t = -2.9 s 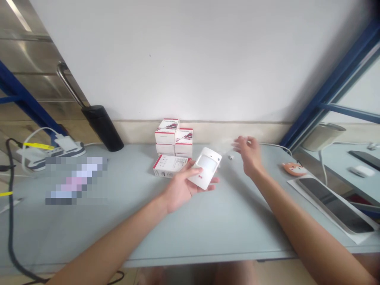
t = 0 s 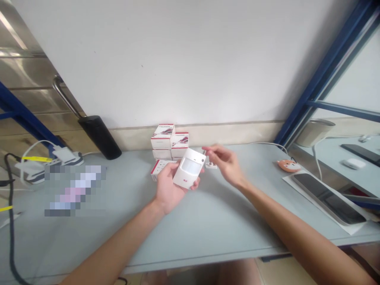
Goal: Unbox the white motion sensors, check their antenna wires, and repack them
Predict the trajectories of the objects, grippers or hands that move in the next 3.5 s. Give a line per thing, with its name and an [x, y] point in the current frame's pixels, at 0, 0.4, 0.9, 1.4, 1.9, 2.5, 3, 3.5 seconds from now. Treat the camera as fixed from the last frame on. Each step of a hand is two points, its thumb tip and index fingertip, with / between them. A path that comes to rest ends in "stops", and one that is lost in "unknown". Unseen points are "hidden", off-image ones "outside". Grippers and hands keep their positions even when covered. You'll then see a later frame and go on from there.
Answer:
white motion sensor: [189, 169] [178, 158] [191, 167] [193, 169] [194, 169] [192, 168] [188, 166] [200, 168]
clear plastic bag: hidden [213, 152] [215, 144] [214, 144] [202, 142] [196, 145] [193, 141] [205, 155]
left hand: [182, 163]/[195, 160] [172, 156]/[184, 150] [184, 163]/[196, 162] [187, 164]/[199, 158] [187, 164]/[195, 157] [187, 165]/[191, 159] [186, 159]/[189, 154] [197, 170]/[199, 165]
right hand: [210, 149]/[204, 151] [221, 144]/[224, 145] [226, 133]/[226, 137] [229, 130]/[228, 134] [221, 139]/[225, 128] [206, 154]/[199, 154] [196, 168]/[188, 167] [206, 166]/[202, 161]

